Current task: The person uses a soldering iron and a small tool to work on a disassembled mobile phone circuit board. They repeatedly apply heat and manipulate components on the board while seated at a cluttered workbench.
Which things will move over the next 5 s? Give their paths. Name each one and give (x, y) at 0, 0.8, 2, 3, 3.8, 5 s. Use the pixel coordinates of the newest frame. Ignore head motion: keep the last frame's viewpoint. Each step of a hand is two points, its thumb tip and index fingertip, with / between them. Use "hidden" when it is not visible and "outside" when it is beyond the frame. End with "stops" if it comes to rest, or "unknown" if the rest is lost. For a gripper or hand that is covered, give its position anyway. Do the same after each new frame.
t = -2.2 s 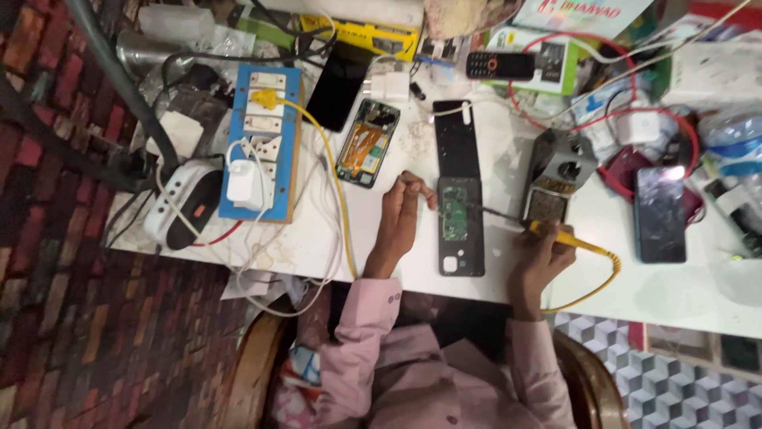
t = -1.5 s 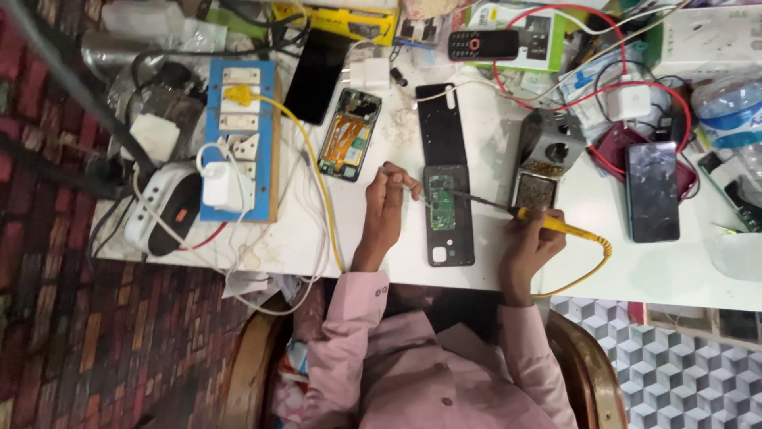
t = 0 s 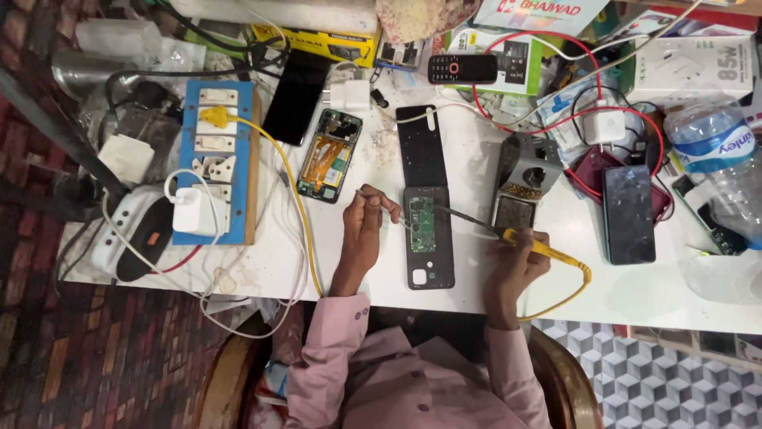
yellow soldering iron: (510, 235) (503, 233) (493, 244) (504, 236) stops
thin metal tweezers: (386, 211) (386, 210) (384, 209) (389, 206) (390, 207) (418, 175)
left hand: (375, 195)/(387, 206) (375, 194)/(387, 208) (375, 194)/(385, 207) (380, 194)/(390, 206) (378, 191)/(391, 204) (386, 147)/(405, 151)
right hand: (530, 229)/(520, 236) (519, 226)/(508, 233) (508, 234)/(508, 248) (522, 230)/(512, 238) stops

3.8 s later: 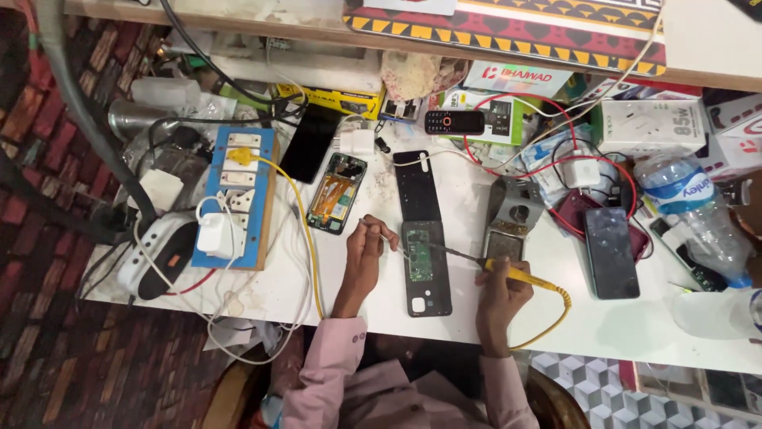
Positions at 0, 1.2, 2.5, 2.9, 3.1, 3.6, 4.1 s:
thin metal tweezers: (386, 240) (412, 212) (393, 238) (395, 237) (394, 248) stops
left hand: (375, 224)/(386, 237) (383, 188)/(400, 192) (384, 227)/(397, 233) (393, 233)/(404, 239) (390, 234)/(402, 243) stops
right hand: (504, 259)/(496, 269) (507, 262)/(496, 269) (511, 262)/(499, 271) (513, 256)/(500, 264) (510, 258)/(497, 265) (511, 258)/(497, 265) (522, 263)/(510, 267)

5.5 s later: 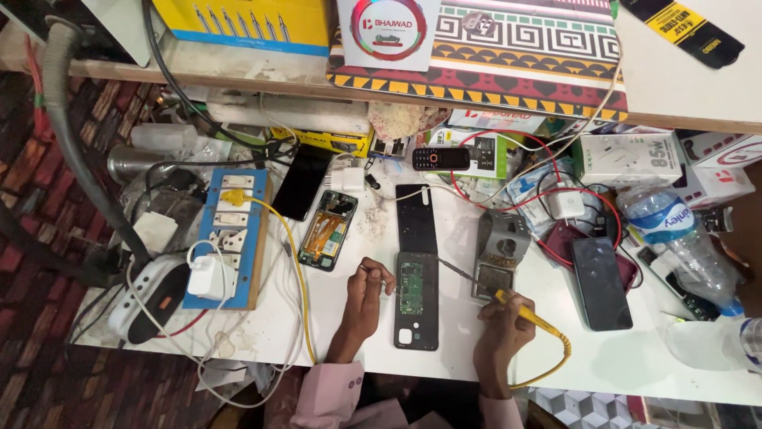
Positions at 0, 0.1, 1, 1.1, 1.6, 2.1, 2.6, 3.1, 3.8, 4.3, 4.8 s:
yellow soldering iron: (501, 297) (500, 293) (485, 300) (489, 297) (479, 295) (486, 298) (486, 300) (486, 297) (489, 299) stops
right hand: (520, 297)/(507, 294) (512, 295)/(505, 293) (498, 292)/(497, 301) (500, 292)/(499, 302) (495, 291)/(494, 301) (496, 293)/(493, 303) (496, 296)/(492, 302) (495, 293)/(493, 301) (499, 291)/(499, 303) (510, 294)/(505, 304) (510, 295)/(508, 306)

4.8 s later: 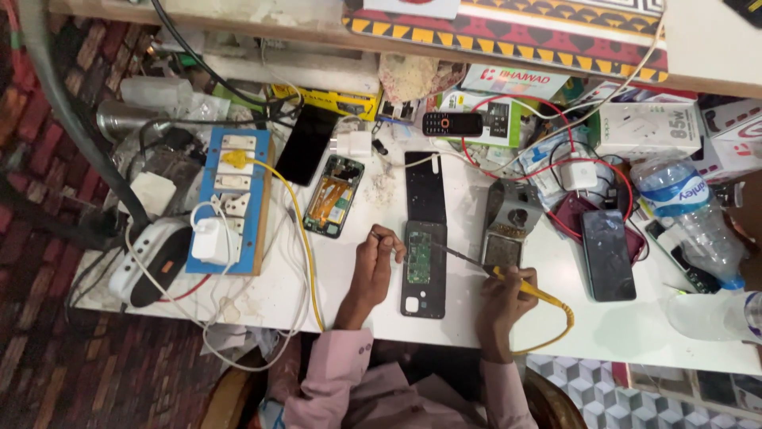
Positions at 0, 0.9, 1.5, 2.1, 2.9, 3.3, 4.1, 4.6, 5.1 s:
right hand: (514, 270)/(511, 280) (515, 269)/(507, 264) (512, 269)/(511, 266) (512, 263)/(503, 270) (505, 268)/(499, 280) (508, 268)/(501, 277) (506, 265)/(498, 274) (507, 265)/(500, 271) (518, 271)/(507, 282)

